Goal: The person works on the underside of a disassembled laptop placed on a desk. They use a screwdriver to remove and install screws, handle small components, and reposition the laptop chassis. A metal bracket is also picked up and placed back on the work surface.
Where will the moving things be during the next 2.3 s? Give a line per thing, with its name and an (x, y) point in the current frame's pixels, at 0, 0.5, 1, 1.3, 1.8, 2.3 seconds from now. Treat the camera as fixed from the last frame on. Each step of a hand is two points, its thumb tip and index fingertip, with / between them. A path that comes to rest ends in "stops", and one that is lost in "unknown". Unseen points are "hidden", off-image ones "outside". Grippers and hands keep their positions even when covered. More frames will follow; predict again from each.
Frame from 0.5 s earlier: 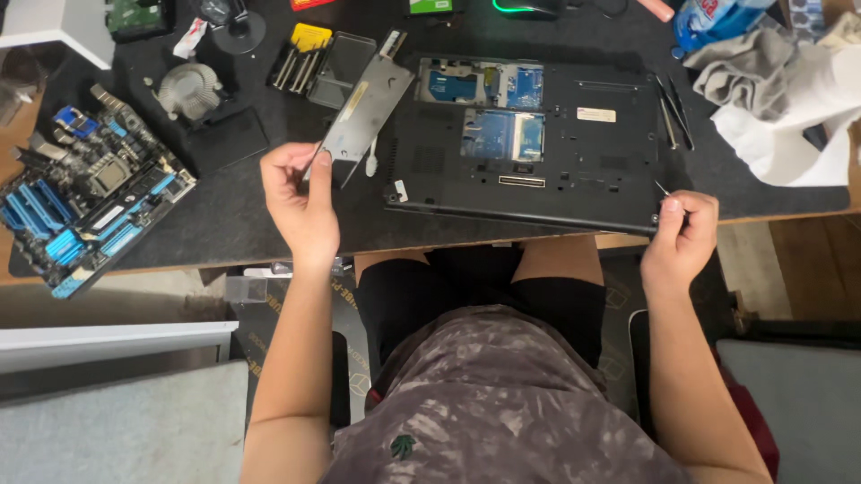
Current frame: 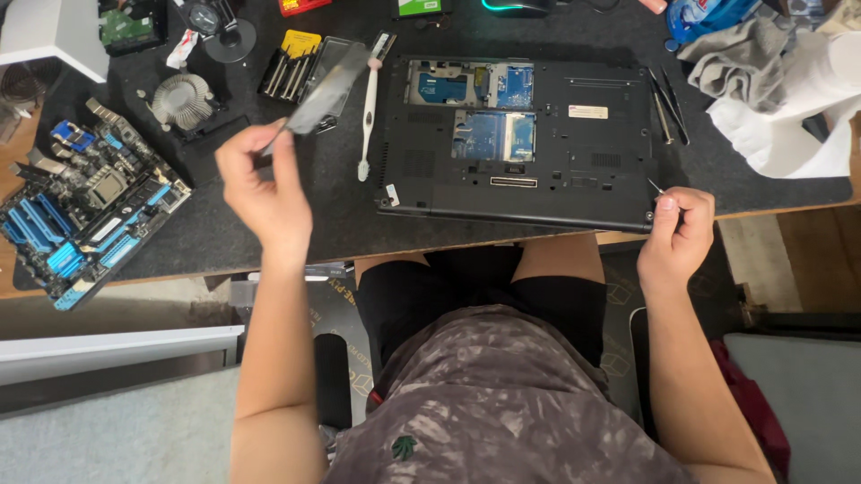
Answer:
black laptop cover panel with metal lining: (327, 90) (304, 155) (306, 169) (301, 180) (293, 177) (454, 91)
small silver precision screwdriver: (662, 192) (664, 191) (665, 191) (664, 192) (671, 183) (617, 65)
left hand: (280, 135)/(274, 133) (269, 197)/(272, 194) (289, 215)/(290, 206) (284, 220)/(262, 193) (280, 224)/(242, 179) (423, 132)/(403, 59)
right hand: (671, 199)/(661, 206) (675, 200)/(665, 207) (675, 200)/(665, 207) (676, 200)/(663, 208) (678, 190)/(672, 193) (622, 68)/(619, 70)

